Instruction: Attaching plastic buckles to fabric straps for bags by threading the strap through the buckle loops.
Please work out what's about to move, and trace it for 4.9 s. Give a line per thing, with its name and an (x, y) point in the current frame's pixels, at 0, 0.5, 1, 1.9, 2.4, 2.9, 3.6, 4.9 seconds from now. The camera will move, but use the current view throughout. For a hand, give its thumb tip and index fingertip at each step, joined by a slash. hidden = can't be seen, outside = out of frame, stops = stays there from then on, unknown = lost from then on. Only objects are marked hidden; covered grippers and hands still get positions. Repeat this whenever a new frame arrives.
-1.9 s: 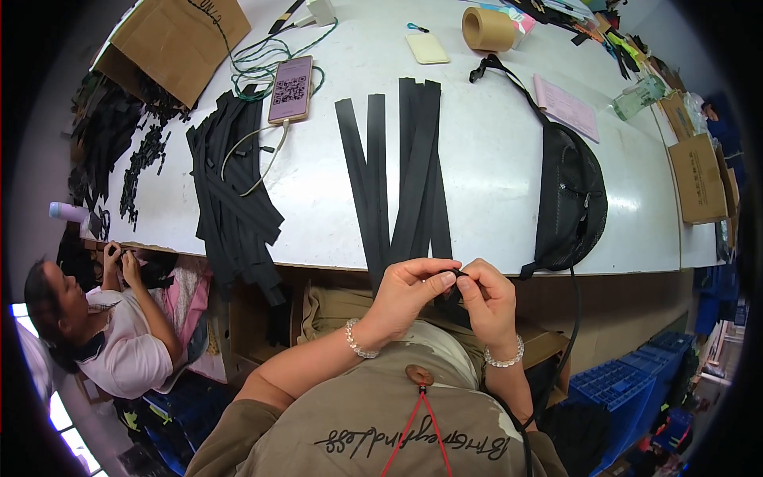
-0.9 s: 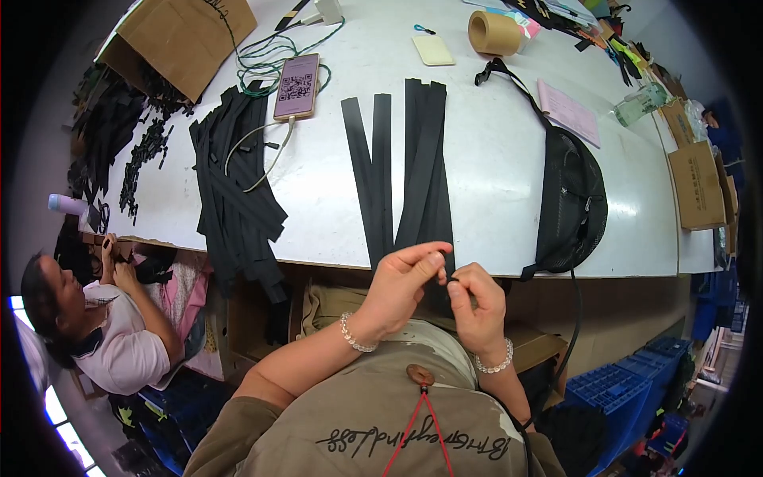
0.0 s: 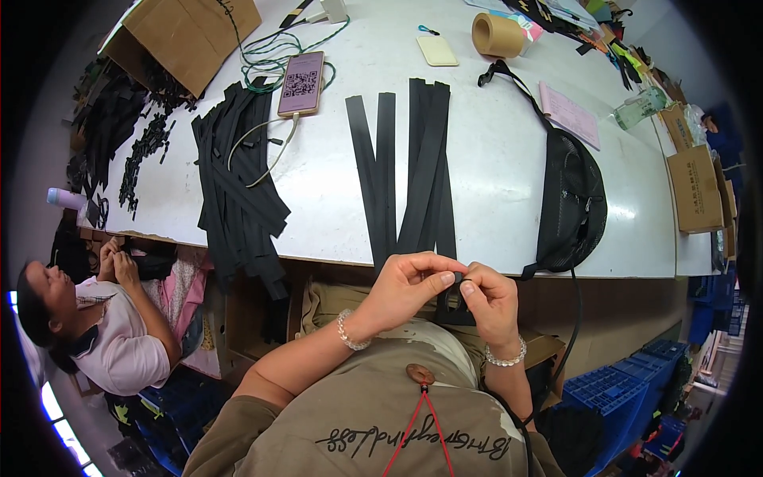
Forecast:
left hand: (454, 278)/(465, 272) (453, 282)/(466, 275) (458, 290)/(461, 281) (461, 293)/(462, 284) (459, 286)/(458, 278) stops
right hand: (462, 285)/(467, 296) (464, 285)/(465, 297) (477, 288)/(471, 293) (472, 294)/(475, 277) (471, 289)/(472, 273) (468, 288)/(469, 275) (475, 288)/(475, 285) (474, 282)/(473, 284)

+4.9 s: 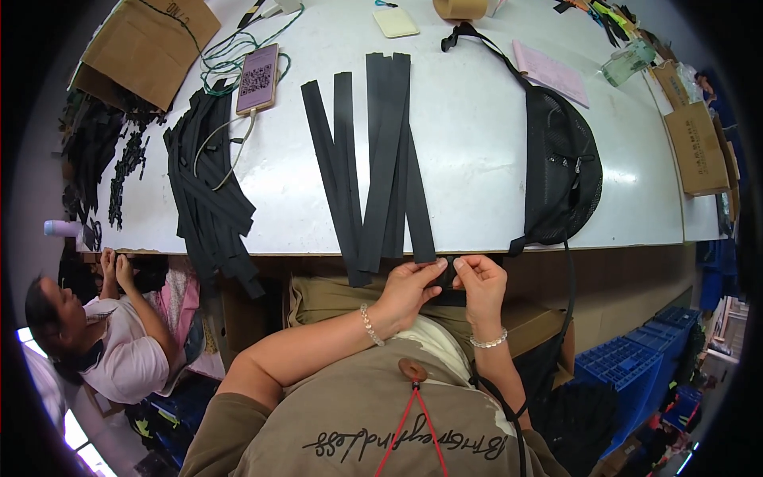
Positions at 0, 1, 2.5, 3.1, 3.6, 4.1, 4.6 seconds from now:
black zipper strip: (446, 292) (453, 297) (406, 283) (403, 305) (371, 295) (393, 268) (383, 267)
left hand: (441, 264)/(445, 264) (449, 282)/(452, 277) (395, 212)/(399, 231) (400, 243)/(399, 260) (347, 201)/(354, 221) (363, 210)/(402, 228) (362, 205)/(386, 213)
right hand: (459, 261)/(458, 263) (477, 276)/(469, 271) (403, 244)/(394, 247) (404, 270)/(400, 277) (400, 315)/(396, 314) (406, 267)/(392, 272) (394, 269)/(387, 272)

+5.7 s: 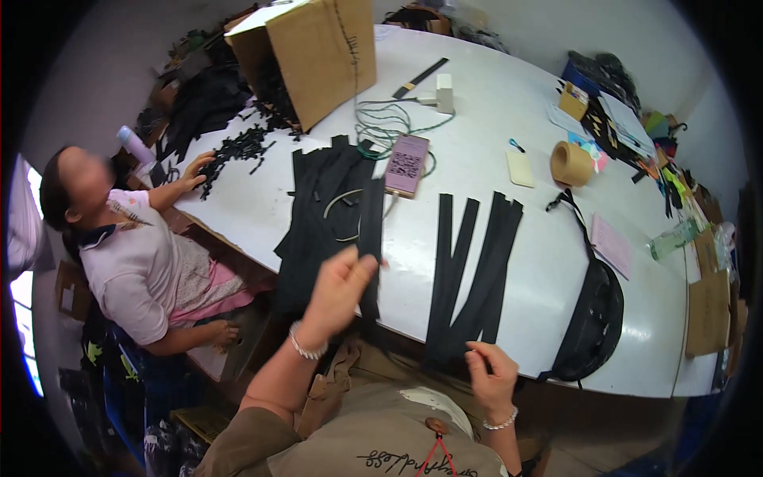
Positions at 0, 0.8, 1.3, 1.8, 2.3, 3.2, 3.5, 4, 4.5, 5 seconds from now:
black zipper strip: (490, 280) (490, 280) (490, 280) (490, 280) (490, 280) (490, 280) (490, 280) (479, 291) (484, 359) (478, 372)
handful of black zipper sliders: hidden hidden (248, 140) (249, 140) (279, 112) (550, 247) (543, 246) stops
left hand: (377, 261)/(386, 266) (271, 174)/(242, 166) (272, 146)/(248, 139) (251, 136)/(245, 144) (266, 95)/(276, 98) (554, 246)/(544, 225) (508, 250)/(494, 225) (506, 257)/(498, 240) (495, 348)/(508, 347) (487, 366)/(495, 370)
right hand: (474, 354)/(474, 347) (514, 334)/(513, 334) (509, 339)/(510, 337) (508, 340)/(509, 339) (504, 336)/(506, 336) (503, 336)/(504, 338) (503, 335)/(504, 338) (505, 334)/(506, 336) (537, 336)/(531, 327) (528, 345)/(525, 343)

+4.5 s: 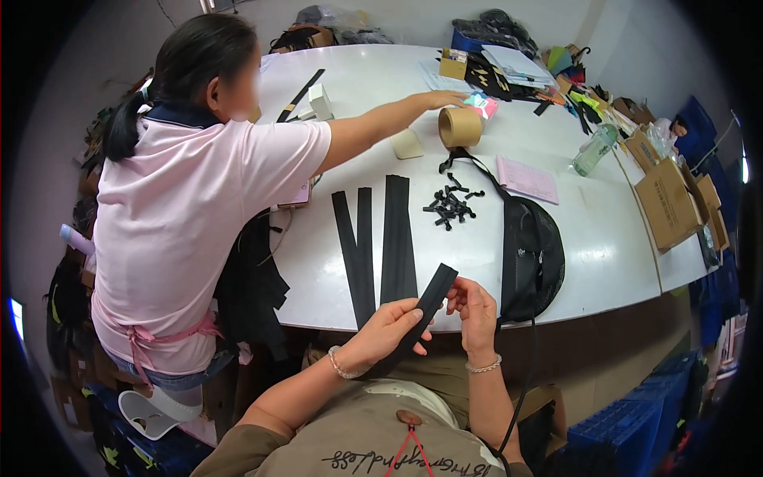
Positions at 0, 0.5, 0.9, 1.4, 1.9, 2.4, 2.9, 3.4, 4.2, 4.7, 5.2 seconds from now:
black zipper strip: (415, 327) (414, 342) (427, 330) (410, 371) (430, 333) (421, 359) (426, 382) (424, 365) (434, 353) (433, 353) (439, 358)
black zipper slider: hidden hidden hidden hidden hidden hidden hidden hidden hidden (443, 228) (430, 278)
black zipper slider: hidden hidden hidden hidden hidden hidden hidden hidden hidden (438, 247) (436, 227)
left hand: (423, 313)/(439, 309) (422, 332)/(435, 334) (398, 349)/(407, 352) (398, 361)/(406, 353) (409, 303)/(413, 286) (418, 318)/(420, 313) (433, 338)/(422, 354) (426, 302)/(431, 319) (445, 226)/(451, 216) (436, 237)/(440, 231) (430, 286)/(438, 278)
right hand: (466, 288)/(456, 282) (458, 300)/(455, 299) (490, 288)/(489, 289) (405, 382)/(404, 356) (429, 352)/(421, 351) (453, 323)/(436, 323) (435, 334)/(443, 348) (470, 317)/(449, 319) (453, 299)/(461, 300) (452, 300)/(459, 296) (464, 306)/(466, 305)

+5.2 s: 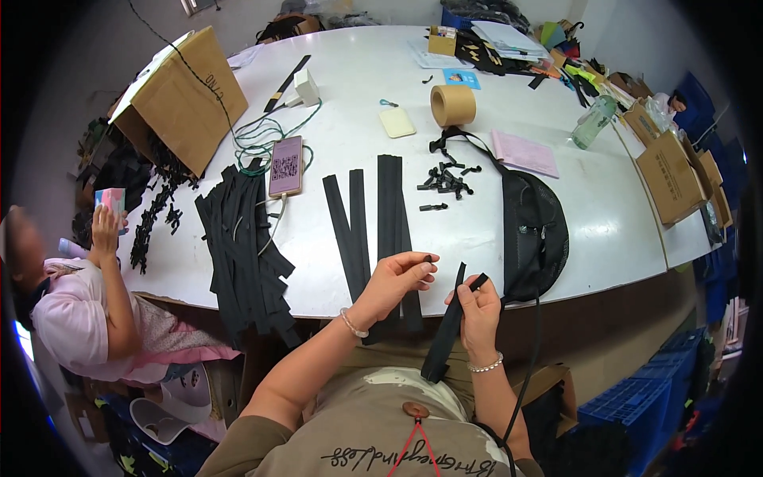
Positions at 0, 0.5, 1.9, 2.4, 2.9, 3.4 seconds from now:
black zipper strip: (442, 341) (435, 343) (441, 365) stops
black zipper slider: (428, 259) (437, 287) (427, 295) (436, 303) stops
left hand: (428, 267)/(436, 259) (437, 295)/(442, 281) (422, 295)/(435, 286) (430, 303)/(442, 295) (432, 309)/(443, 300) (431, 309)/(443, 294)
right hand: (465, 286)/(467, 285) (451, 292)/(455, 274) (449, 312)/(442, 310) (441, 316)/(434, 320) (442, 315)/(438, 325) (445, 309)/(440, 317)

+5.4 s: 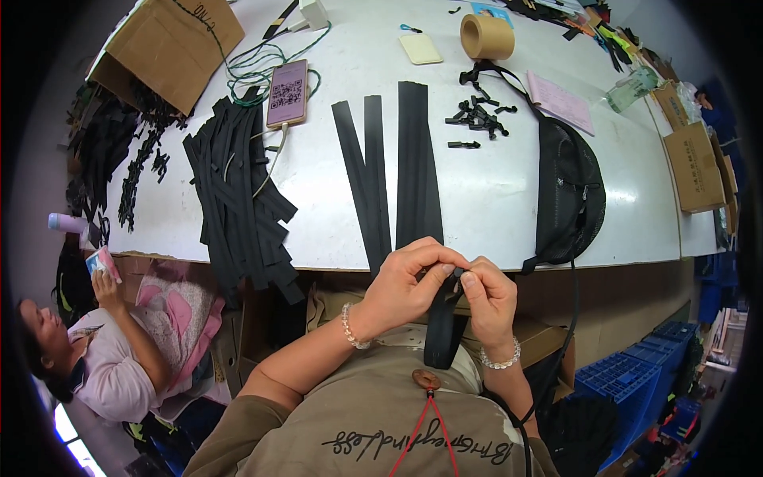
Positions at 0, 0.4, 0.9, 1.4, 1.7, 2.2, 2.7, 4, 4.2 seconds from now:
left hand: (449, 268)/(461, 267) (450, 277)/(462, 263) (453, 284)/(461, 269) (459, 283)/(457, 270) (462, 290)/(456, 283) (459, 286)/(457, 282) (454, 286)/(451, 281) (448, 284)/(457, 261) (449, 284)/(457, 261)
right hand: (464, 277)/(464, 287) (470, 277)/(464, 286) (469, 282)/(469, 288) (473, 278)/(467, 271) (469, 283)/(468, 270) (473, 279)/(471, 267) (468, 279)/(467, 266) (462, 280)/(462, 279) (463, 281)/(463, 279)

